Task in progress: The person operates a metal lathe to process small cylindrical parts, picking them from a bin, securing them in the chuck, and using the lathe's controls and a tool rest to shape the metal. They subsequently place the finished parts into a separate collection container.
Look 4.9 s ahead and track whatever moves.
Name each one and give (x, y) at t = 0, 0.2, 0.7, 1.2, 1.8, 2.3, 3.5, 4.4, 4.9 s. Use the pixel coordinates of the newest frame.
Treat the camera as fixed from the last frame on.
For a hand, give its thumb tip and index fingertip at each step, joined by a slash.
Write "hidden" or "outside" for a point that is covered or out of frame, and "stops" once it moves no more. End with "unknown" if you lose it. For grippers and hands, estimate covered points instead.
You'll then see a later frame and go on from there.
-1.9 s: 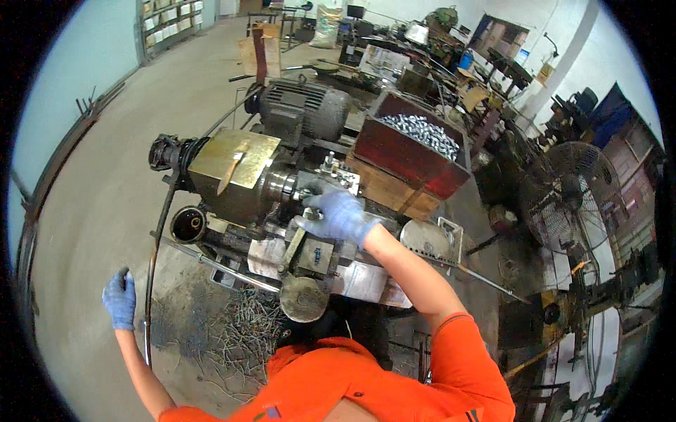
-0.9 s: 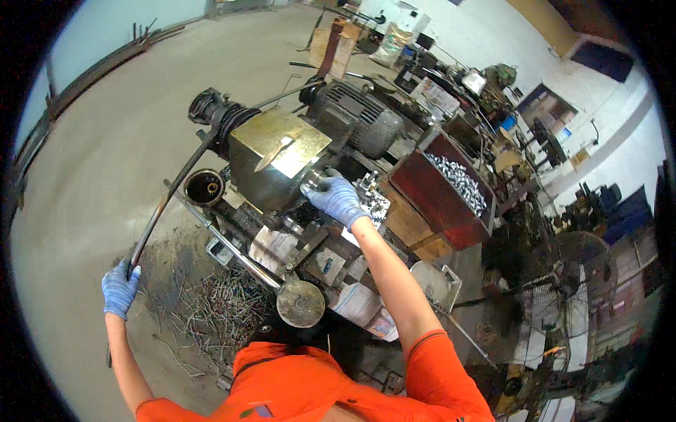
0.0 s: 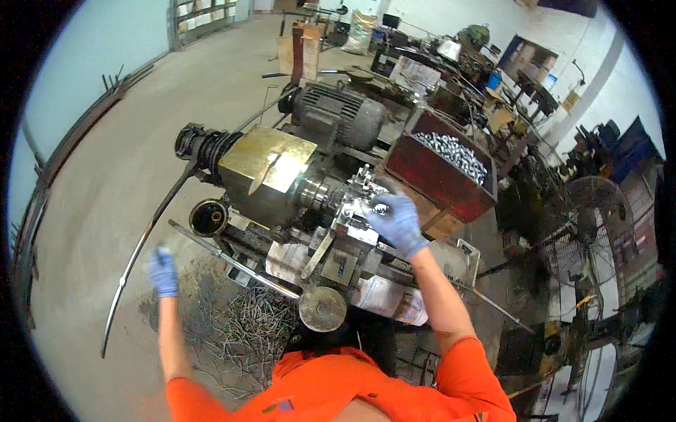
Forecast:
steel feed lever on round disc: (496, 308) (496, 308) (498, 311) (480, 334) (471, 348) (465, 348) (461, 354) stops
left hand: (166, 251)/(162, 249) (248, 273)/(238, 269) (209, 259)/(205, 256) (240, 230)/(230, 229) (235, 227)/(228, 227) (233, 228)/(225, 227) stops
right hand: (363, 209)/(370, 201) (438, 247)/(443, 243) (486, 312)/(496, 308) (477, 336)/(484, 341) (479, 393)/(484, 398) (477, 392)/(479, 395) (470, 401)/(474, 405) (467, 403)/(470, 408) (463, 404)/(466, 409)

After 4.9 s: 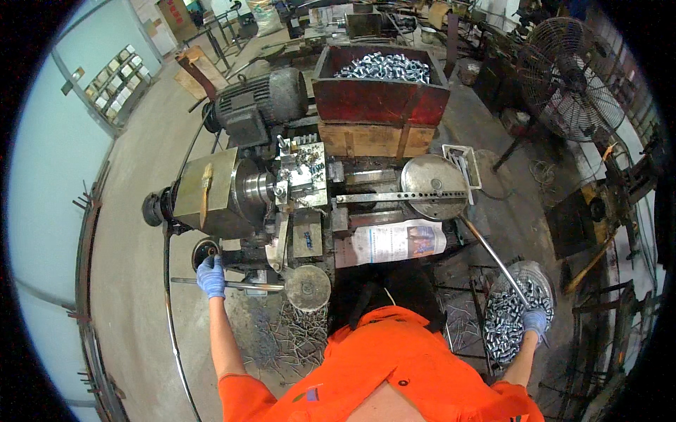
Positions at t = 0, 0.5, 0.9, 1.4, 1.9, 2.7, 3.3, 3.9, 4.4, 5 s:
long curved metal clamping lever: (168, 299) (168, 299) (168, 299) (168, 299) (168, 299) (168, 299) (168, 299) (168, 299) (175, 315) (167, 302)
steel feed lever on round disc: (501, 264) (500, 265) (499, 263) (508, 238) (501, 177) stops
left hand: (218, 257)/(215, 258) (217, 256)/(214, 256) (217, 257)/(215, 258) (219, 262)/(216, 265) (227, 260)/(223, 264) (199, 293)/(201, 289) (263, 285)/(261, 288) (216, 295)/(212, 292) (171, 337)/(173, 338) (160, 328)/(161, 333)
right hand: (528, 311)/(533, 314) (527, 311)/(533, 317) (522, 308)/(529, 311) (507, 234)/(516, 235) (481, 189)/(493, 172) (426, 242)/(435, 233) (450, 284)/(459, 278) (383, 195)/(389, 192) (281, 166)/(289, 159) (276, 173)/(283, 169)

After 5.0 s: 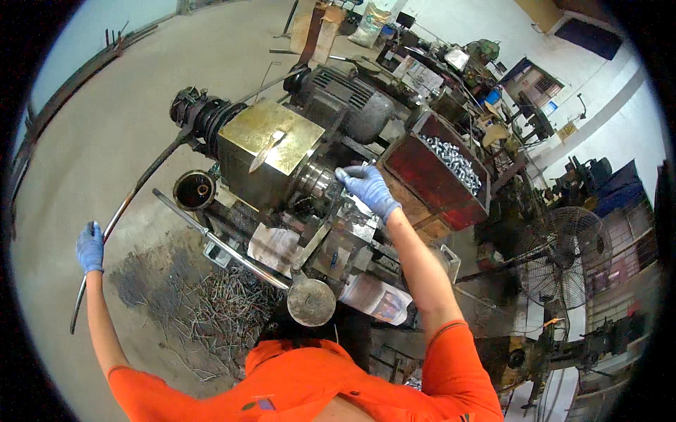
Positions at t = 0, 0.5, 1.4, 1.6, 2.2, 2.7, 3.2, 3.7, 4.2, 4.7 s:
long curved metal clamping lever: (124, 206) (156, 220) (154, 238) stops
wooden-handled brush: (267, 151) (267, 151) (267, 151) (261, 148) (325, 189) (304, 194) (261, 140) (265, 145) stops
left hand: (96, 225)/(92, 228) (144, 256)/(137, 269) (262, 163)/(250, 136) (257, 158)/(254, 143) (318, 197)/(313, 189) (300, 204)/(298, 193) (239, 151)/(233, 127) (205, 161)/(199, 144) (223, 173)/(220, 158) (334, 237)/(328, 235)
right hand: (333, 179)/(337, 179) (307, 193)/(323, 190) (440, 210)/(448, 202) (421, 267)/(427, 262) (423, 299)/(427, 297) (430, 310)/(433, 308) (453, 344)/(451, 348) (408, 384)/(412, 386) (407, 382)/(415, 384) (408, 325)/(412, 314)

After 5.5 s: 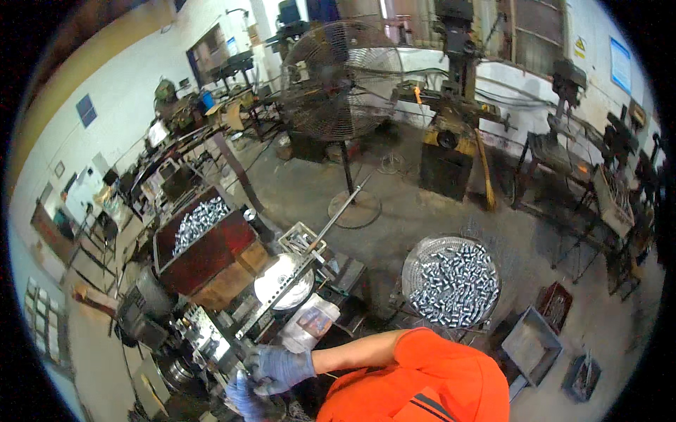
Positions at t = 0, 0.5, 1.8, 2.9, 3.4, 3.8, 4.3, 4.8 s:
steel feed lever on round disc: (338, 214) (338, 214) (338, 214) (338, 214) (348, 215) (376, 239) (402, 247) (397, 251)
metal tool rest carriage: (207, 338) (207, 338) (207, 338) (207, 338) (226, 320) (214, 333) (211, 337) (211, 338)
small cylindrical metal part: (248, 369) (243, 384) (194, 361) (193, 358) (193, 358) hidden hidden hidden
left hand: (237, 371)/(244, 368) (238, 381)/(249, 389) outside outside outside outside outside outside
right hand: (260, 388)/(260, 378) (257, 401)/(248, 388) (201, 374)/(199, 359) (289, 271)/(294, 264) (346, 227)/(344, 213) (372, 249)/(378, 235) (451, 249)/(461, 243) (449, 256)/(458, 247)

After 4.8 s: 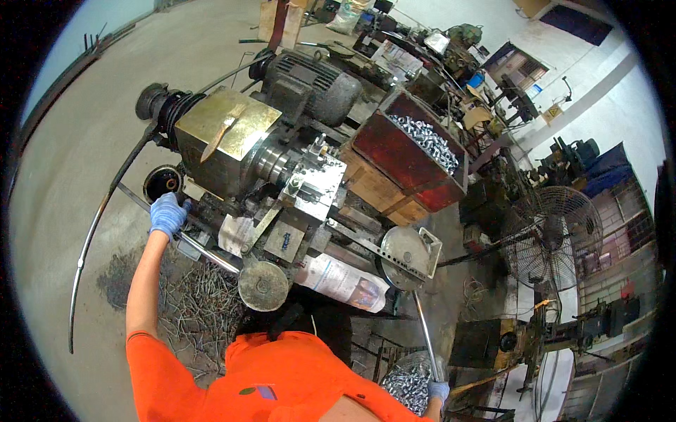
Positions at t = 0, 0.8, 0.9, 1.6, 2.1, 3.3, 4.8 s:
steel feed lever on round disc: (426, 333) (424, 335) (425, 335) (424, 338) (422, 337) (421, 338) (438, 323)
right hand: (432, 380)/(439, 385) (431, 382)/(437, 384) (429, 382)/(436, 383) (425, 384)/(432, 389) (424, 385)/(431, 389) (418, 389)/(429, 392) (425, 339)/(432, 341)

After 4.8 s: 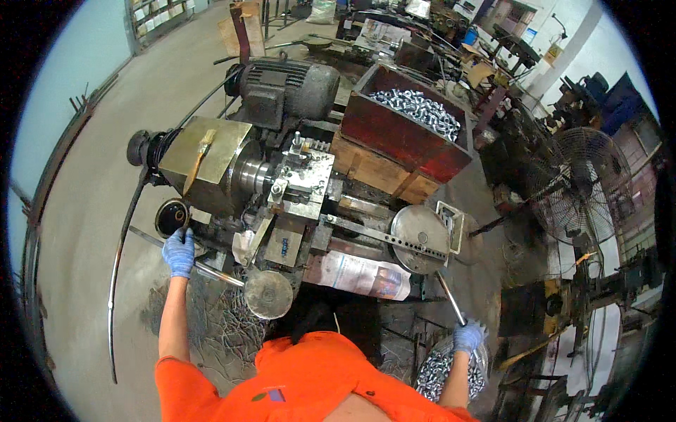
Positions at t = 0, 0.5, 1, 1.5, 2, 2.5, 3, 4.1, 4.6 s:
long curved metal clamping lever: (118, 256) (118, 256) (118, 256) (118, 256) (118, 256) (140, 248) (135, 270) stops
steel feed lever on round disc: (456, 310) (478, 251) (487, 264) stops
metal tool rest carriage: (303, 181) (318, 186) stops
small cylindrical metal part: hidden (277, 181) (277, 181) (277, 181) (275, 180) (273, 178) (377, 121) hidden hidden
left hand: (191, 229)/(186, 230) (164, 241)/(169, 241) (212, 258)/(203, 253) (212, 269)/(206, 268) (110, 258)/(110, 255) (149, 285)/(138, 287) (248, 237)/(242, 210) (193, 320)/(188, 323) (175, 235)/(173, 224)
right hand: (460, 320)/(468, 322) (467, 260)/(484, 250) (434, 312)/(443, 314) (444, 288)/(452, 290) (274, 195)/(289, 184) (258, 197)/(276, 185) (352, 137)/(365, 128) (394, 225)/(398, 213) (431, 279)/(437, 274)

